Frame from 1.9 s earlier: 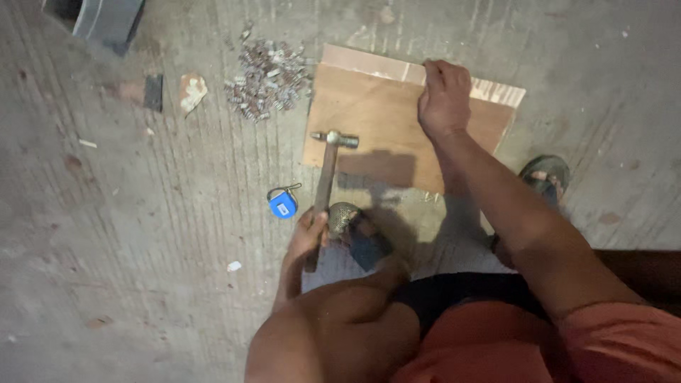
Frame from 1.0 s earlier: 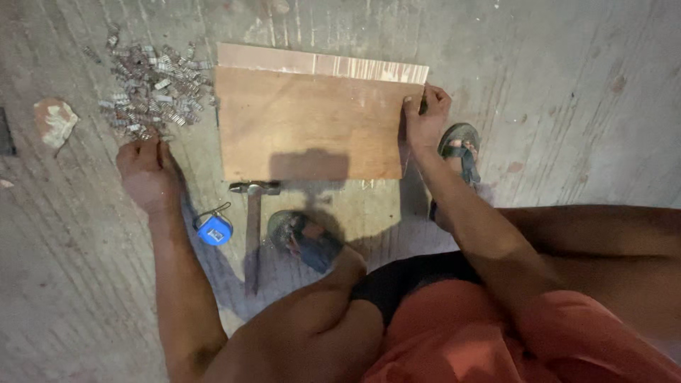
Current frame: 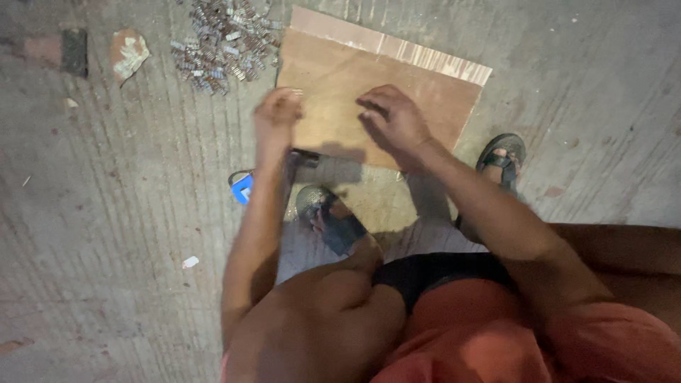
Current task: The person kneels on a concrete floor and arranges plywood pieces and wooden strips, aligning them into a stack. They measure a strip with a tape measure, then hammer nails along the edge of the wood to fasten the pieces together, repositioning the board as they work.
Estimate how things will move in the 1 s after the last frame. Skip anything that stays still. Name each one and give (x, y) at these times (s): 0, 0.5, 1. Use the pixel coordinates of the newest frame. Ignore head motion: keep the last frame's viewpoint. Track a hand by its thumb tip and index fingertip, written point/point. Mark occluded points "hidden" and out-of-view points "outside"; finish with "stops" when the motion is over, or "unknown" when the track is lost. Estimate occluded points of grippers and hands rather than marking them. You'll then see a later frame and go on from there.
left hand: (296, 87)/(299, 84) (290, 93)/(284, 79) (300, 107)/(299, 96)
right hand: (370, 113)/(366, 101) (393, 78)/(411, 37) (388, 91)/(392, 57)

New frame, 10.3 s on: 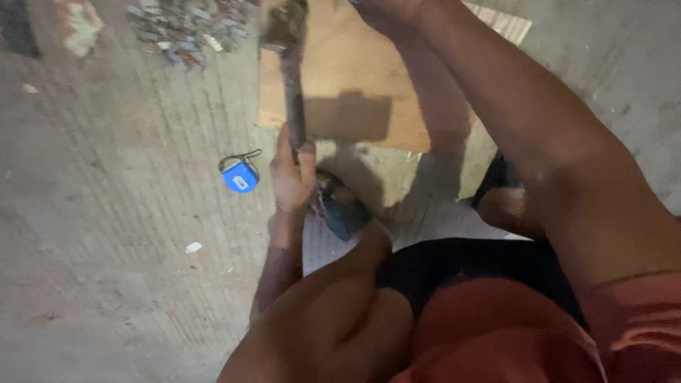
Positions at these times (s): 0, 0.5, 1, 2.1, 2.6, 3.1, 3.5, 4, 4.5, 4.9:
hammer with wooden handle: (292, 85) (315, 108) (326, 66) (346, 52) (359, 64) (345, 86) (349, 85) (332, 75) (303, 140) (347, 76)
left hand: (308, 141)/(297, 120) (313, 155)/(310, 142) (319, 124)/(322, 114) (309, 103)/(298, 89) (314, 107)/(304, 103) (308, 121)/(298, 115) (309, 128)/(298, 114) (298, 121)/(288, 112) (302, 163)/(307, 168) (310, 121)/(300, 110)

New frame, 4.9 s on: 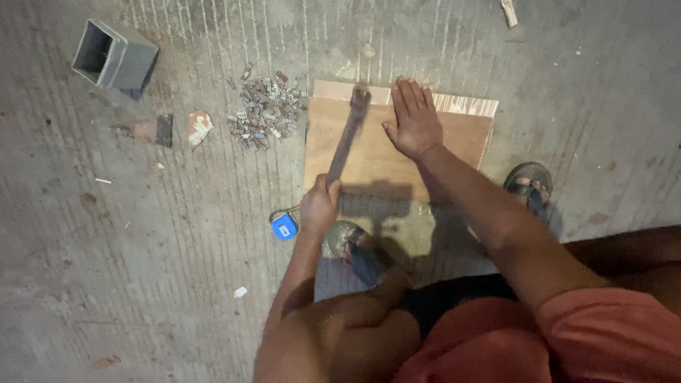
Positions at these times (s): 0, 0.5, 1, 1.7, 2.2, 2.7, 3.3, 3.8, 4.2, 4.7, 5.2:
hammer with wooden handle: (344, 145) (318, 259) (328, 193) (322, 200) (294, 226) stops
plywood board with edge strip: (397, 141) (398, 144) (400, 142) (396, 142) (386, 139) (395, 137) (358, 151) stops
corrugated metal fastener: hidden hidden hidden hidden hidden (248, 144) (241, 159) (339, 168) (369, 162) (382, 164) (385, 166)
left hand: (335, 183)/(328, 177) (333, 203)/(327, 196) (331, 218)/(337, 229) (338, 223)/(343, 233) (307, 246)/(303, 250) (256, 135)/(243, 133) (243, 148)/(231, 143) (338, 164)/(331, 161) (368, 173)/(361, 164) (377, 168)/(368, 155) (382, 171)/(374, 155)
right hand: (384, 126)/(395, 85) (384, 126)/(396, 83) (379, 128)/(383, 92) (364, 136)/(356, 103) (457, 106)/(468, 83) (477, 106)/(497, 83) (441, 130)/(454, 106) (383, 162)/(377, 157) (381, 166)/(374, 158) (388, 165)/(383, 163) (391, 167)/(384, 162)

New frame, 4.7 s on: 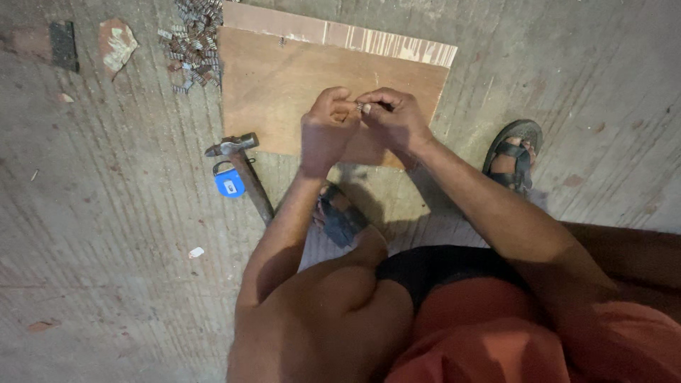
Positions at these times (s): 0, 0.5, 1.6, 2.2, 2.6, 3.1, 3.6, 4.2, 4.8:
hammer with wooden handle: (248, 179) (248, 179) (248, 179) (253, 179) (248, 180) (351, 146) (391, 109) (401, 113) (341, 130)
corrugated metal fastener: (360, 106) (363, 108) (387, 89) (404, 67) (404, 65) (405, 63) (410, 60) stops
left hand: (354, 111)/(344, 93) (359, 115)/(350, 93) (346, 120)/(341, 96) (262, 200)/(234, 192) (260, 208)/(241, 200) (329, 184)/(318, 166) (353, 152)/(342, 127) (349, 161)/(344, 137) (320, 169)/(313, 155)
right hand: (366, 108)/(360, 105) (369, 110)/(362, 104) (393, 86)/(394, 83) (403, 60)/(400, 54) (402, 58)/(399, 53) (401, 59)/(398, 53) (398, 59)/(397, 53) (401, 58)/(401, 53) (404, 52)/(406, 47)

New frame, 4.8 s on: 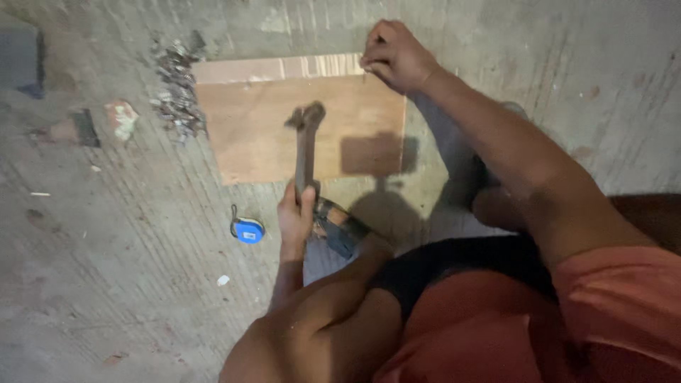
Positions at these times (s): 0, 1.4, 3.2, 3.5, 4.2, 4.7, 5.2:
hammer with wooden handle: (305, 157) (227, 123) (303, 165) (266, 215) (222, 338) (220, 315) (294, 259)
plywood board with edge strip: (304, 117) (285, 74) (271, 86) (272, 88) (275, 81) (274, 77) (276, 66)
corrugated metal fastener: (364, 76) (312, 127) (312, 127) (312, 127) hidden hidden hidden
left hand: (311, 190)/(304, 178) (257, 146)/(233, 132) (310, 196)/(300, 182) (291, 222)/(293, 216) (268, 251)/(264, 249) (282, 243)/(271, 223) (289, 220)/(285, 211)
right hand: (366, 67)/(366, 62) (333, 136)/(340, 115) (305, 96)/(282, 64) (308, 97)/(284, 64) (314, 97)/(286, 66) stops

